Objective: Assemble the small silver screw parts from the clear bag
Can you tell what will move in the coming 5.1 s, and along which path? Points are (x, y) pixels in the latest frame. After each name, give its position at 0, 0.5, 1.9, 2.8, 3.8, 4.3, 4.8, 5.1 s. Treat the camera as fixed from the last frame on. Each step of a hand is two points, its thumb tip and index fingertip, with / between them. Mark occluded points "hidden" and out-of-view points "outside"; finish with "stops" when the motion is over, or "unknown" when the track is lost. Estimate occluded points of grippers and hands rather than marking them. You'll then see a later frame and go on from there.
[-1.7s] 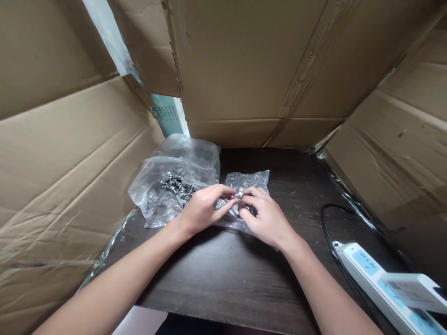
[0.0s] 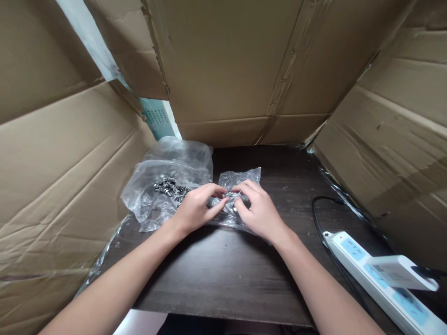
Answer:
left hand: (226, 200)/(226, 193) (226, 201)/(227, 194) (217, 196)/(228, 189) (228, 205)/(225, 201) (226, 201)/(219, 208) (225, 201)/(220, 209) (224, 208)/(224, 207) (225, 207)/(231, 198)
right hand: (237, 199)/(229, 196) (241, 200)/(228, 193) (241, 190)/(241, 201) (237, 194)/(237, 205) (234, 195)/(236, 207) (230, 202)/(230, 207) (229, 206)/(238, 214) (232, 202)/(238, 213)

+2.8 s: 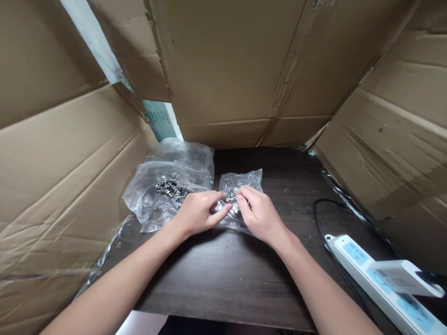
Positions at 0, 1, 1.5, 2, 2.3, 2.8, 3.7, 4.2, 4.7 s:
left hand: (229, 206)/(226, 202) (227, 203)/(220, 210) (226, 203)/(221, 210) (225, 209)/(225, 209) (226, 209)/(232, 200) (226, 203)/(230, 194) stops
right hand: (238, 196)/(238, 206) (235, 197)/(237, 209) (231, 204)/(230, 208) (230, 208)/(239, 216) (233, 204)/(239, 215) (236, 197)/(234, 201) (240, 200)/(233, 197) (240, 200)/(233, 200) (242, 199)/(232, 193)

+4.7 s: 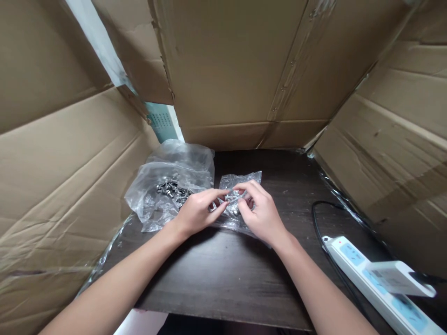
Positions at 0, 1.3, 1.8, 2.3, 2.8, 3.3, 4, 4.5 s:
right hand: (241, 200)/(232, 194) (241, 203)/(231, 200) (245, 202)/(231, 199) (244, 202)/(229, 195) (237, 198)/(234, 207) (236, 197)/(240, 209) stops

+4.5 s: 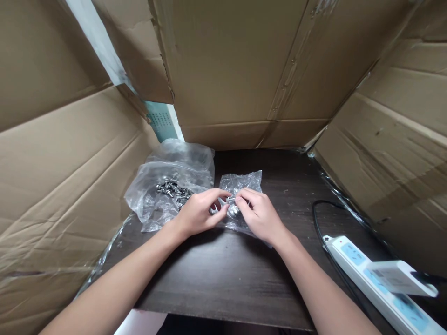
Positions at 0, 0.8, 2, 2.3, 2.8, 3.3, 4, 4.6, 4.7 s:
right hand: (236, 197)/(237, 210) (243, 201)/(233, 198) (242, 201)/(230, 197) stops

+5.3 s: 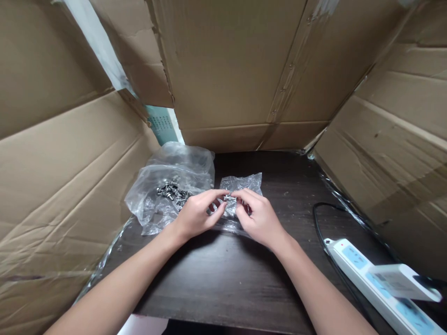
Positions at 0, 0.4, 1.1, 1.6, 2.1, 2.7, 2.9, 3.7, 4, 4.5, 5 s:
small silver screw assembly: (230, 198) (231, 199) (231, 197) (230, 196) (231, 199) (231, 198) (230, 199) (229, 197) (231, 199) (231, 199) (222, 190)

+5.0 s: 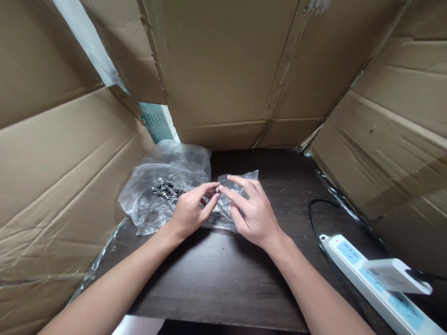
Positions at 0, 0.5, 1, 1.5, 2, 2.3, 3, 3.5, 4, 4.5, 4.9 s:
small silver screw assembly: (219, 189) (222, 189) (226, 193) (227, 193) (225, 197) stops
left hand: (219, 196)/(221, 186) (219, 196)/(221, 186) (222, 200)/(226, 190) (222, 201)/(226, 190) (221, 202)/(226, 192) (223, 205)/(228, 195) stops
right hand: (236, 203)/(220, 193) (240, 207)/(224, 200) (242, 202)/(229, 193) (242, 200)/(230, 196) (233, 196)/(231, 203) (234, 197)/(233, 205) (233, 196)/(233, 205) (231, 196)/(232, 206) (234, 196)/(234, 205) (233, 196)/(227, 200) (233, 196)/(228, 202)

